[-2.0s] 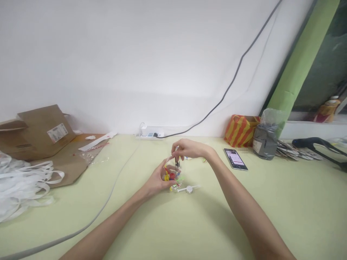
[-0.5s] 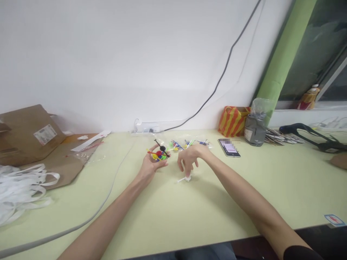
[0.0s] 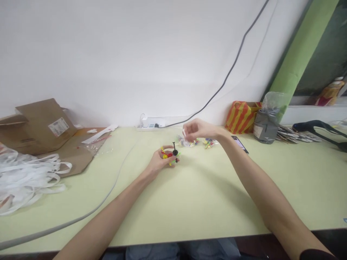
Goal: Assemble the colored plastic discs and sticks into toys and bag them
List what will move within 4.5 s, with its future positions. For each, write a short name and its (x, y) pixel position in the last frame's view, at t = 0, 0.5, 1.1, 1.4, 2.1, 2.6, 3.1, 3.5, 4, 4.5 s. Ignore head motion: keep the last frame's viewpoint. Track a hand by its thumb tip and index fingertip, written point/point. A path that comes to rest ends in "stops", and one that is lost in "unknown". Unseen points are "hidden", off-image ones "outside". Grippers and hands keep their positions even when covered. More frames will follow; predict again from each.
clear bag of colored toys: (169, 156) (174, 158) (176, 158) (174, 152) (187, 167) (186, 170) (184, 168) (186, 170) (187, 178) (183, 175)
black disc-and-stick toy: (175, 152) (180, 155) (183, 156) (181, 149) (194, 164) (191, 167) (190, 167) (193, 168) (193, 176) (189, 172)
white disc-and-stick toy: (185, 140) (179, 135) (176, 150) (179, 153) (186, 161) (184, 163) (183, 163) (186, 165) (185, 174) (182, 170)
left hand: (177, 156)/(174, 147) (182, 167)/(178, 145) (184, 168)/(181, 145) (181, 162)/(176, 140) (176, 150)/(179, 153) (175, 151)/(175, 147) (174, 154)/(174, 144) (171, 155)/(172, 159) (184, 163)/(182, 156) (182, 158)/(179, 153)
right hand: (186, 141)/(187, 140) (181, 130)/(179, 132) (181, 136)/(176, 137) (178, 134)/(175, 122) (192, 145)/(190, 155) (192, 150)/(190, 150) (191, 150)/(191, 147) (193, 151)/(192, 152) (186, 149)/(186, 151) (183, 156)/(186, 159)

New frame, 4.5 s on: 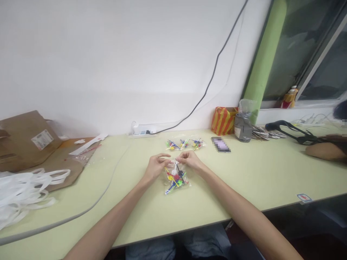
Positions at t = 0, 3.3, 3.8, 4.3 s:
clear bag of colored toys: (176, 178) (155, 148) stops

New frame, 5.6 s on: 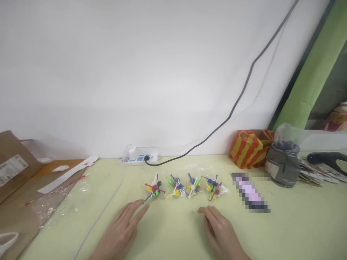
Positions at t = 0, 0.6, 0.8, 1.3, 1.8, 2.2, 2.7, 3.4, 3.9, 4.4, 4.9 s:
clear plastic toy bag: (215, 188) (215, 188) (222, 189) (205, 253) (183, 239) (182, 225) (184, 227) (182, 233) (182, 228) (182, 229) (182, 232)
left hand: (132, 221)/(149, 207) (134, 220)/(140, 196) (136, 228)/(140, 202) (155, 256)/(160, 221) (163, 259)/(164, 219) (155, 231)/(159, 212) (147, 243)/(157, 228) (153, 246)/(164, 238) (160, 248)/(167, 228) (160, 247)/(167, 228) (159, 250)/(165, 226)
right hand: (208, 220)/(197, 215) (217, 203)/(213, 186) (227, 214)/(222, 194) outside (200, 218)/(200, 204) (205, 215)/(203, 201) (211, 220)/(208, 205) (207, 225)/(204, 208) (202, 219)/(204, 202) (207, 224)/(206, 203) (204, 234)/(203, 208)

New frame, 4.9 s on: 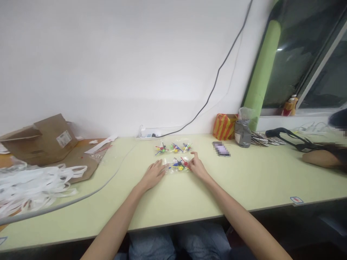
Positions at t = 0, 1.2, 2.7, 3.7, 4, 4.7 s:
clear plastic toy bag: (178, 165) (198, 128) hidden hidden hidden hidden
bunch of colored disc-and-stick toys: hidden (189, 166) (185, 165) (188, 165) (181, 169) (191, 165)
left hand: (166, 171)/(168, 164) (166, 161)/(169, 158) (150, 163)/(150, 158) (152, 163)/(153, 152) (167, 163)/(171, 155) (168, 160)/(169, 149)
right hand: (190, 164)/(190, 154) (209, 123)/(211, 113) (190, 160)/(189, 147) (195, 154)/(192, 150) (175, 166)/(175, 157) (189, 154)/(185, 153)

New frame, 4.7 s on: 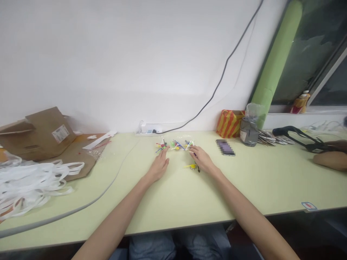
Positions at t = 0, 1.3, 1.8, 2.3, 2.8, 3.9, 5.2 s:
bunch of colored disc-and-stick toys: (194, 166) (206, 161) stops
white plastic disc: hidden (190, 147) (177, 155) (179, 157) (169, 159) (172, 164) (172, 166)
white plastic stick: hidden (188, 144) (176, 153) (177, 153) hidden (178, 168) (180, 169)
left hand: (168, 159)/(170, 147) (180, 166)/(190, 160) (176, 156)/(178, 158) (176, 157)/(174, 164) (174, 160)/(173, 158) (175, 167)/(176, 163) (174, 169)/(174, 168)
right hand: (191, 153)/(187, 152) (191, 148)/(190, 142) (174, 158)/(175, 157) (174, 158)/(177, 158) (180, 160)/(180, 163) (182, 162)/(182, 166) (183, 162)/(180, 163)

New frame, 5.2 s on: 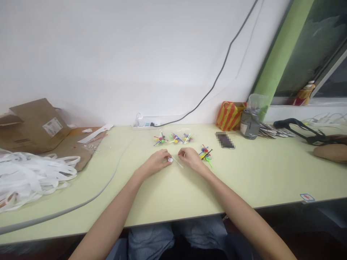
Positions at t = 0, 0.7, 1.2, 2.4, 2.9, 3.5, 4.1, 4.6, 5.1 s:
blue disc-and-stick toy: hidden hidden hidden hidden hidden hidden hidden (197, 149) (180, 145)
left hand: (172, 162)/(172, 162) (170, 162)/(171, 163) (169, 161)/(170, 160) (170, 164)/(169, 162) (172, 163)/(173, 159) (171, 164)/(172, 160) (163, 150)/(165, 143) (162, 149)/(163, 142) (167, 149)/(166, 140)
right hand: (181, 156)/(179, 157) (173, 162)/(173, 162) (174, 159)/(173, 160) (174, 162)/(172, 162) (175, 162)/(173, 161) (175, 162)/(174, 162) (196, 145)/(191, 140) (200, 148)/(197, 150) (179, 140)/(179, 139)

